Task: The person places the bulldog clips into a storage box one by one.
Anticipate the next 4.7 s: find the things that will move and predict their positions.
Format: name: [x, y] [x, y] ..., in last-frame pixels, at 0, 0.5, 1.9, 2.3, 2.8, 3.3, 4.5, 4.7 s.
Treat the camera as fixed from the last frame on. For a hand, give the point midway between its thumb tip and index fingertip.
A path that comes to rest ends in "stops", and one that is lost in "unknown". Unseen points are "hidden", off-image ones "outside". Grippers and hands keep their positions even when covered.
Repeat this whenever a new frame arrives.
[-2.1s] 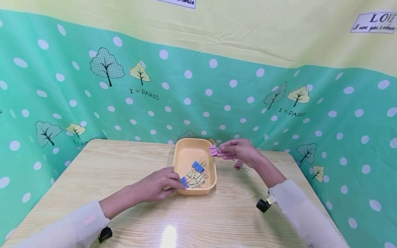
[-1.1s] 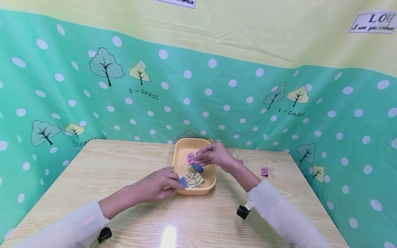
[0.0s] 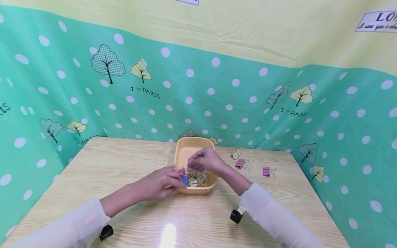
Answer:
right hand: [186, 164] [192, 164] [224, 158] [235, 159] [248, 158] [260, 161] [277, 169] [273, 169]

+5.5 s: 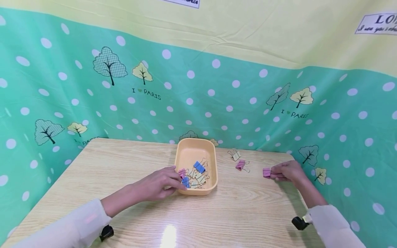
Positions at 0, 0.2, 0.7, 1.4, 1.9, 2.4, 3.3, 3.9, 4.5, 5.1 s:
pink bulldog clip: [267, 173] [266, 170] [260, 163] [244, 156] [231, 155] [218, 154] [201, 156] [194, 157] [185, 165] [185, 165]
right hand: [272, 170] [271, 167] [265, 160] [249, 154] [234, 152] [221, 150] [204, 152] [195, 154] [195, 156] [201, 155]

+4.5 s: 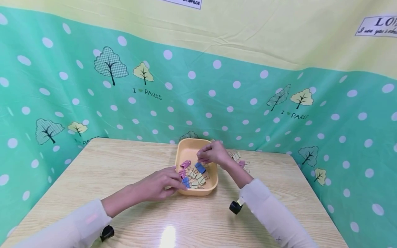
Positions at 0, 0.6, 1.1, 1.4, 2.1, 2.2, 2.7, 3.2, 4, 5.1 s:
right hand: [195, 156] [201, 155] [211, 154] [215, 153] [226, 154] [227, 154] [237, 154] [246, 155] [249, 162] [242, 165]

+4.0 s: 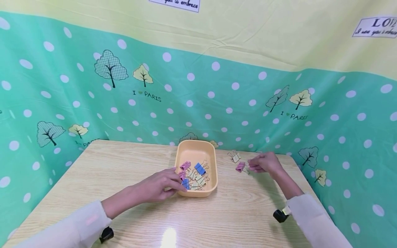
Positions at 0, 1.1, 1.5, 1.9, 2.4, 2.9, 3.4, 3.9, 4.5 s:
pink bulldog clip: [241, 167] [240, 167] [239, 168] [239, 166] [235, 160] [226, 153] [217, 149] [209, 149] [206, 151]
right hand: [249, 163] [242, 166] [243, 166] [242, 165] [237, 159] [229, 152] [221, 148] [212, 147] [207, 149]

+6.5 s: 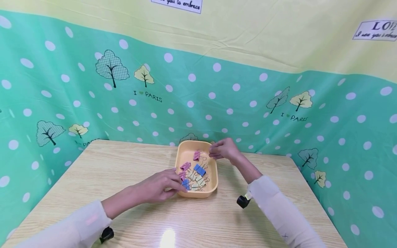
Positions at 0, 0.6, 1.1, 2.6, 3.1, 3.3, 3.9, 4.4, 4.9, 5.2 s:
pale yellow bulldog clip: [235, 161] [235, 161] [235, 161] [234, 159] [233, 163] [232, 163] [230, 164] [229, 164] [227, 161] [227, 155]
right hand: [208, 150] [219, 149] [229, 149] [231, 152] [231, 156] [231, 157] [231, 159] [231, 160] [231, 157] [231, 151]

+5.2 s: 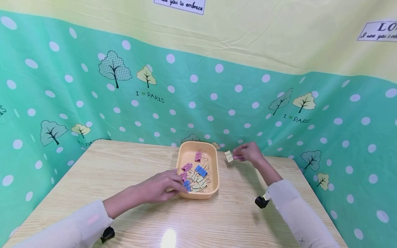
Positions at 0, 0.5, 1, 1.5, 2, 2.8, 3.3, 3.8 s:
pale yellow bulldog clip: [229, 156] [226, 151] [219, 147] [212, 147] [203, 150] [194, 154] [189, 159] [189, 159]
right hand: [233, 152] [230, 147] [223, 143] [215, 143] [206, 145] [195, 149] [197, 150] [199, 151]

